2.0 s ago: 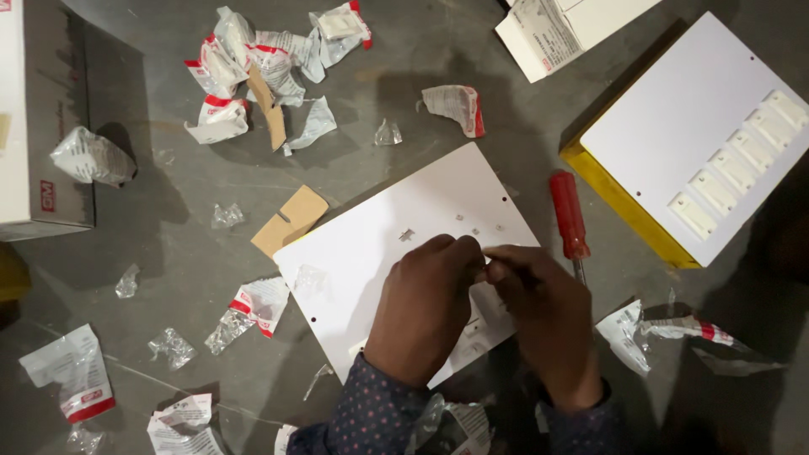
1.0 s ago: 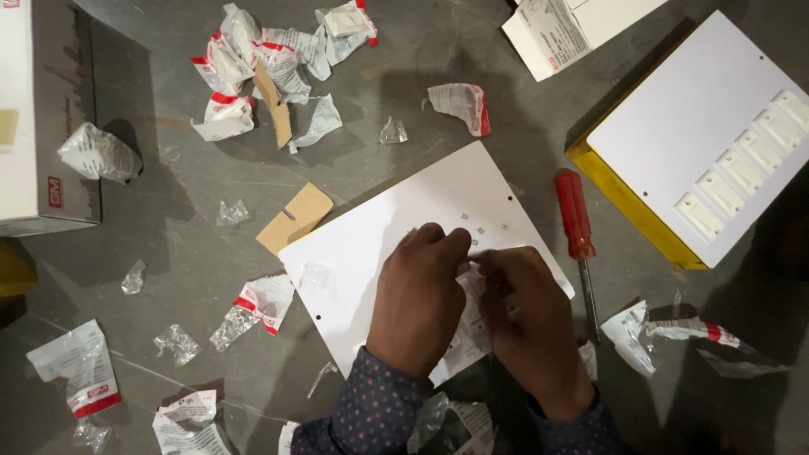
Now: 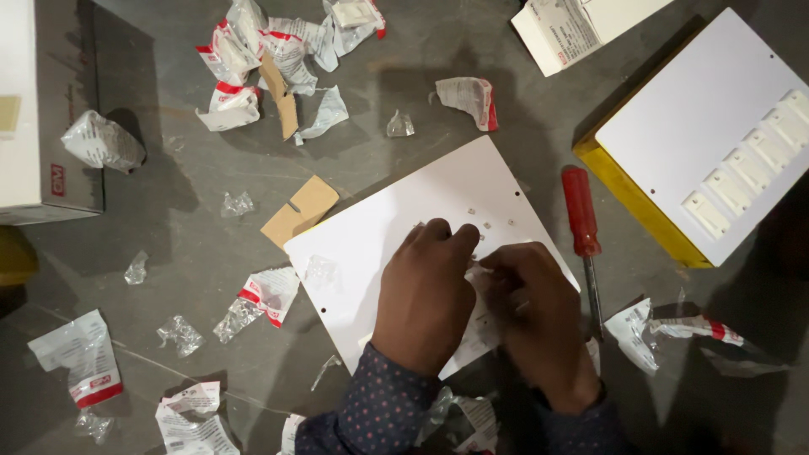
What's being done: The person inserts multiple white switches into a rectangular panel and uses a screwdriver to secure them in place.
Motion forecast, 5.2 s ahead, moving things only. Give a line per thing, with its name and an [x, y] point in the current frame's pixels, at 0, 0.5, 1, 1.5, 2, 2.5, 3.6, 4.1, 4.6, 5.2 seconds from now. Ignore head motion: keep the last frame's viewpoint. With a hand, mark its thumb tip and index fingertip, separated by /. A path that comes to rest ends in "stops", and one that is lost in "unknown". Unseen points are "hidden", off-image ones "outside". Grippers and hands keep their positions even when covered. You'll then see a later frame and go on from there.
red-handled screwdriver: [585, 243] [585, 243] [585, 243] [585, 243] [585, 243] [585, 243] [685, 261] [634, 386] [626, 347] [599, 334]
left hand: [453, 275]/[469, 255] [478, 274]/[478, 269] [457, 293]/[462, 271] [474, 307]/[470, 280] [473, 301]/[472, 277] [473, 304]/[477, 271] [474, 305]/[477, 267] [472, 302]/[474, 267] [469, 300]/[476, 263] [468, 295]/[473, 265]
right hand: [486, 284]/[490, 260] [494, 278]/[499, 252] [534, 301]/[542, 294] [528, 336]/[507, 317] [529, 349]/[508, 331] [523, 343]/[516, 334] [669, 300]/[670, 296] [563, 363]/[563, 365] [555, 331]/[541, 326] [543, 342]/[527, 319]

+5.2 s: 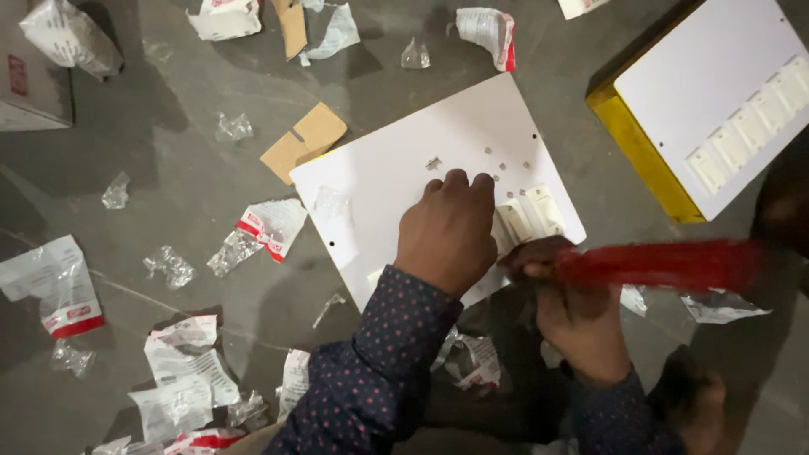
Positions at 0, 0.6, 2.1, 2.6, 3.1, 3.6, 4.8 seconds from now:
red-handled screwdriver: [607, 265] [685, 189] [629, 165] stops
left hand: [476, 228]/[482, 198] [406, 161]/[399, 149] [510, 183]/[506, 177] [513, 181]/[507, 179] [500, 187]/[507, 179] [502, 184]/[509, 176] [505, 180]/[504, 175]
right hand: [546, 277]/[532, 254] [648, 216]/[640, 246] [515, 194]/[515, 191] [515, 192]/[511, 194] [515, 197]/[513, 192] [517, 197]/[511, 197] [518, 192]/[514, 185]

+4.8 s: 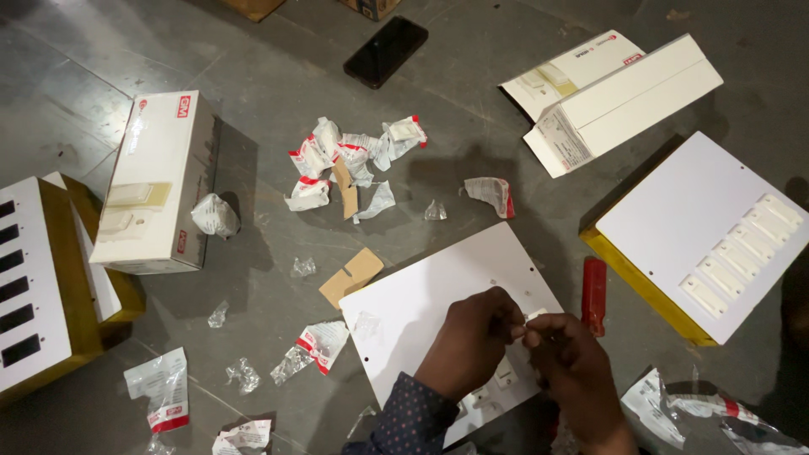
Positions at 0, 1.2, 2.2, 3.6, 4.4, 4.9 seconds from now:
left hand: [512, 327]/[511, 323] [514, 325]/[505, 319] [490, 334]/[493, 305] [497, 327]/[490, 324] [480, 344]/[479, 308] [470, 356]/[475, 334]
right hand: [531, 336]/[529, 330] [533, 335]/[536, 322] [523, 335]/[527, 324] [532, 324]/[541, 316] [536, 331]/[545, 323] [519, 418]/[520, 400]

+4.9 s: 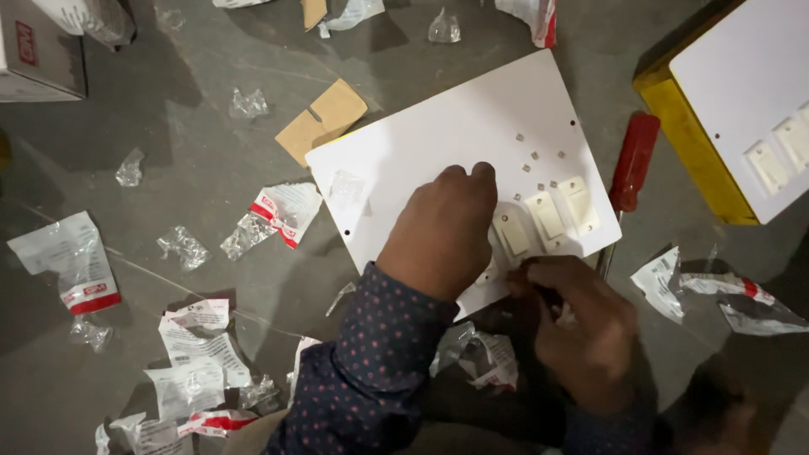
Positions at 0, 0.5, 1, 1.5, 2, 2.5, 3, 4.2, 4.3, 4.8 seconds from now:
red-handled screwdriver: [623, 198] [623, 198] [623, 198] [623, 198] [623, 198] [623, 198] [606, 201] [622, 279] [625, 282] [586, 357]
left hand: [469, 218]/[480, 191] [480, 215]/[482, 196] [487, 222]/[495, 191] [474, 198]/[486, 154] [461, 187]/[458, 157] [466, 235]/[466, 204] [488, 247]/[480, 225] [481, 219]/[477, 205] stops
right hand: [525, 291]/[530, 273] [516, 299]/[506, 270] [506, 303]/[504, 282] [499, 284]/[506, 274] [485, 287]/[494, 284] [645, 225]/[657, 227] [604, 236]/[611, 221] [560, 268]/[577, 265] [557, 271]/[576, 273] [549, 291]/[564, 276]

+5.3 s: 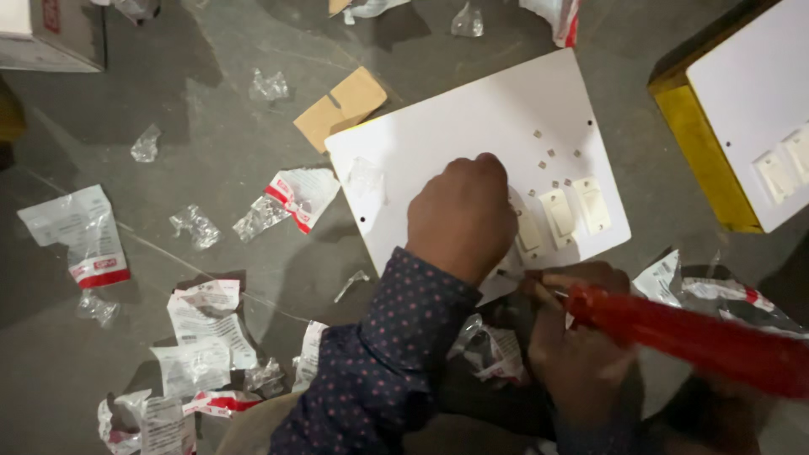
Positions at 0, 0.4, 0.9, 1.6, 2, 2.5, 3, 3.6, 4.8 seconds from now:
red-handled screwdriver: [626, 318] [687, 288] [743, 215] [706, 265] [732, 243] [639, 193] stops
small clear plastic screw packet: [195, 226] [195, 226] [195, 226] [195, 226] [195, 226] [195, 226] hidden hidden [573, 195]
left hand: [497, 201]/[488, 195] [499, 188]/[482, 180] [490, 153]/[477, 158] [489, 110]/[462, 115] [391, 62]/[369, 70] [417, 123]/[394, 129] [221, 132]/[166, 109] [247, 161]/[244, 163] [589, 216]/[584, 194]
right hand: [546, 292]/[553, 289] [624, 275]/[632, 274] [693, 256]/[703, 260] [659, 259]/[656, 263] [673, 256]/[695, 247] [621, 225]/[630, 226] [636, 230]/[646, 239] [774, 322]/[772, 321] [586, 208]/[582, 197]

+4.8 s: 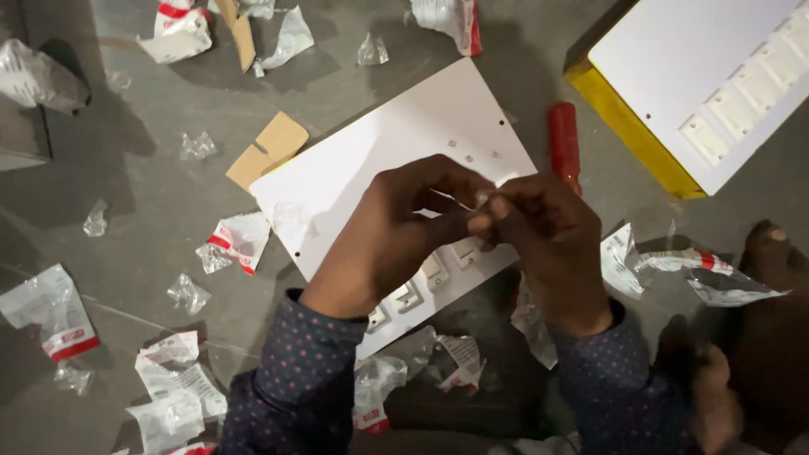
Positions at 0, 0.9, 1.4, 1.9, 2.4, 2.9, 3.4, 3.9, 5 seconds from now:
red-handled screwdriver: [566, 171] [566, 171] [566, 171] [566, 171] [566, 171] [572, 179] [619, 260] [578, 244] [505, 169]
left hand: [483, 219]/[482, 198] [479, 214]/[469, 193] [477, 213]/[471, 189] [465, 199]/[464, 191] [480, 206]/[483, 197] [466, 200]/[476, 193] [506, 210]/[513, 204] [452, 141]/[473, 129] [463, 126]/[486, 106]
right hand: [498, 208]/[494, 199] [509, 200]/[506, 187] [506, 202]/[503, 199] [485, 209]/[492, 199] [559, 171]/[569, 173] [574, 194]/[600, 190] [671, 226]/[691, 202] [583, 273]/[596, 244] [500, 163]/[499, 115]

